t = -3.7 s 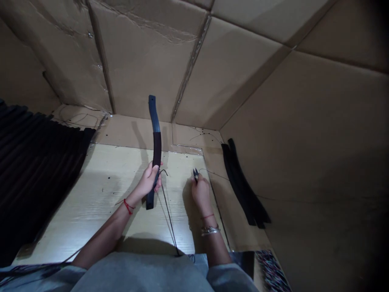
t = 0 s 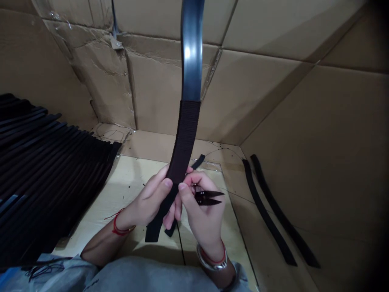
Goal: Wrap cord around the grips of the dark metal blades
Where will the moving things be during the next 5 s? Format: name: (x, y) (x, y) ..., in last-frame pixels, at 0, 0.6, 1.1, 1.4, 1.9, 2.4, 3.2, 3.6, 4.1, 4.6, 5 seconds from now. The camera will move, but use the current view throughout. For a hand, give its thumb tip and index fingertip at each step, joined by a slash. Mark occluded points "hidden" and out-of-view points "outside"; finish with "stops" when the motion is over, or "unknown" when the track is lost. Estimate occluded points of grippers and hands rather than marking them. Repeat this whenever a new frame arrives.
curved dark blade with cord-wrapped grip: (184, 144) (162, 138) (161, 135) (161, 135) (164, 138) (170, 140) (160, 141) (165, 142) (176, 147) (166, 146) (168, 146)
small black thread snips: (205, 197) (187, 194) (176, 189) (175, 189) (177, 187) (178, 187) (177, 191) (176, 191) (180, 192) (173, 191) (173, 192)
left hand: (170, 177)/(187, 168) (158, 166)/(171, 158) (156, 168)/(171, 157) (156, 169)/(172, 158) (160, 172)/(174, 162) (163, 174)/(178, 167) (157, 173)/(172, 164) (158, 175)/(173, 166) (167, 181)/(181, 176) (144, 169)/(173, 163) (143, 169)/(174, 163)
right hand: (179, 180)/(184, 191) (185, 186)/(184, 192) (175, 185)/(175, 196) (174, 184)/(174, 196) (177, 185)/(175, 192) (179, 184)/(176, 187) (176, 190)/(173, 197) (175, 189)/(172, 196) (179, 189)/(177, 194) (172, 188)/(170, 200) (172, 190)/(170, 202)

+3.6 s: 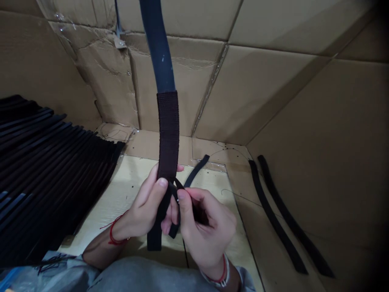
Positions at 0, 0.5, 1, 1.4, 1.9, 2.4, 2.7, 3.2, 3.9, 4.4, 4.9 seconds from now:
curved dark blade with cord-wrapped grip: (169, 143) (179, 148) (169, 147) (172, 146) (173, 147) (174, 146) (177, 150) (165, 145) (174, 152) (175, 152) (162, 148)
small black thread snips: (180, 195) (183, 195) (176, 194) (177, 195) (178, 196) (178, 196) (179, 195) (176, 196) (178, 193) (177, 197) (172, 199)
left hand: (161, 177)/(176, 168) (171, 183)/(185, 178) (146, 171)/(177, 164) (146, 171)/(178, 164) (156, 170)/(181, 166) (162, 175)/(180, 169) (171, 182)/(184, 176) (149, 171)/(175, 166) (161, 174)/(183, 173) (160, 178)/(183, 176) (149, 175)/(173, 170)
right hand: (179, 193)/(176, 200) (182, 192)/(181, 197) (175, 191)/(173, 203) (175, 193)/(173, 205) (176, 195)/(174, 206) (176, 194)/(175, 204) (179, 192)/(177, 199) (176, 192)/(173, 204) (177, 190)/(176, 200) (176, 193)/(175, 205) (172, 194)/(171, 209)

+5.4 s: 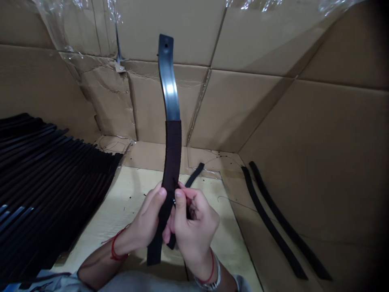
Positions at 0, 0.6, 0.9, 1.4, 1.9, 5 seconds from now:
curved dark blade with cord-wrapped grip: (173, 161) (157, 155) (187, 167) (193, 168) (189, 165) (93, 195)
small black thread snips: (176, 197) (205, 185) (200, 186) (200, 180) (192, 180) hidden
left hand: (165, 188)/(180, 192) (154, 172)/(160, 194) (174, 183)/(178, 210) (182, 196)/(180, 194) (180, 189)/(178, 180) (91, 199)/(90, 191)
right hand: (175, 194)/(173, 197) (186, 175)/(184, 178) (185, 179)/(180, 186) (187, 176)/(179, 170) (182, 173)/(175, 168) unknown

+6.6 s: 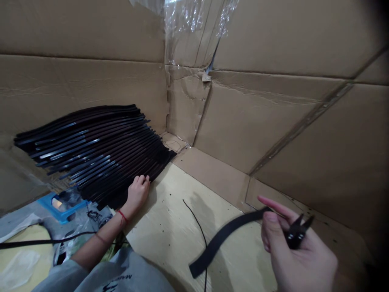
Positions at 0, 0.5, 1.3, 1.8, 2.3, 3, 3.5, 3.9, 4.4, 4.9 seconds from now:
curved dark blade with cord-wrapped grip: (150, 178) (149, 178) (161, 175) (148, 179) stops
bare curved dark metal blade: (223, 234) (223, 234) (223, 234) (223, 234) (223, 234) (223, 234) (223, 234) (223, 234) (223, 238) (235, 220)
long dark cord: (203, 234) (203, 234) (203, 234) (203, 234) (203, 234) (203, 234) (208, 272) (210, 277) (209, 273) (206, 259)
left hand: (147, 183)/(149, 179) (144, 182)/(147, 177) (160, 178)/(165, 169) (142, 180)/(148, 170) (144, 180)/(146, 167) (150, 182)/(149, 168) (189, 203)/(189, 198) (187, 204)/(187, 205) (191, 209)/(193, 210) (200, 193)/(201, 188)
right hand: (264, 211)/(261, 200) (265, 211)/(262, 200) (264, 211)/(259, 201) (261, 208)/(257, 198) (259, 210)/(257, 197) (276, 228)/(289, 222) (266, 285)/(269, 285) outside/(270, 287) (239, 229)/(245, 240) (230, 199)/(222, 198)

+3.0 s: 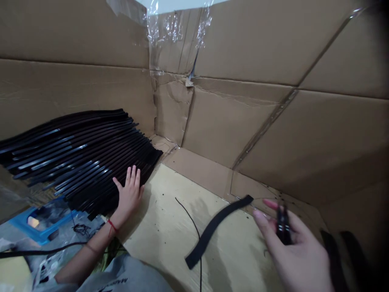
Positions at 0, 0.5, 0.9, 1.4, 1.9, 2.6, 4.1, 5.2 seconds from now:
bare curved dark metal blade: (211, 226) (211, 226) (211, 226) (212, 226) (217, 203) (237, 197) (193, 200) (197, 180)
small black thread snips: (283, 225) (262, 271) (259, 273) (263, 282) stops
long dark cord: (198, 231) (201, 258) (203, 261) (202, 258) (197, 241) (214, 236) (208, 246) (244, 250)
left hand: (142, 184)/(140, 170) (181, 200)/(181, 195) (179, 201)/(180, 201) (183, 205)/(185, 206) (190, 187)/(191, 184) (206, 193)/(202, 194) (196, 161)/(200, 175) (193, 165)/(198, 165)
right hand: (253, 207)/(263, 202) (251, 262)/(254, 262) (252, 269)/(255, 264) (226, 217)/(232, 227) (216, 190)/(209, 190) (217, 195)/(216, 193) (195, 196)/(186, 188) (253, 196)/(246, 198)

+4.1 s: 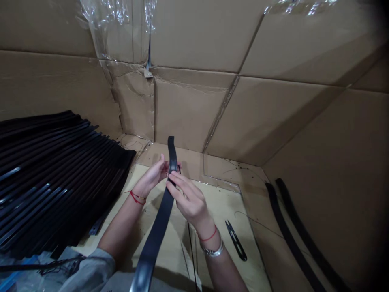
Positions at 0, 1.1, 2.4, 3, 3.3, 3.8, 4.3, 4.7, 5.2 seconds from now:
bare curved dark metal blade: (168, 199) (167, 178) (193, 191) (190, 190) (196, 206) (191, 219) (184, 201) (180, 178) (179, 187)
long dark cord: (190, 239) (220, 226) (214, 231) (205, 231) (211, 230) (243, 222) (210, 234) (208, 226) (200, 224)
left hand: (169, 154)/(176, 166) (166, 160)/(171, 159) (197, 186)/(199, 193) (191, 183)/(189, 183) (202, 199)/(206, 203) (195, 221)/(189, 227) (201, 202)/(199, 203) (185, 174)/(180, 171) (180, 181)/(188, 181)
right hand: (173, 190)/(163, 184) (220, 175)/(216, 178) (202, 180)/(201, 187) (194, 187)/(200, 190) (198, 180)/(204, 181) (242, 192)/(249, 198) (213, 189)/(215, 199) (208, 179)/(211, 190) (208, 180)/(206, 188)

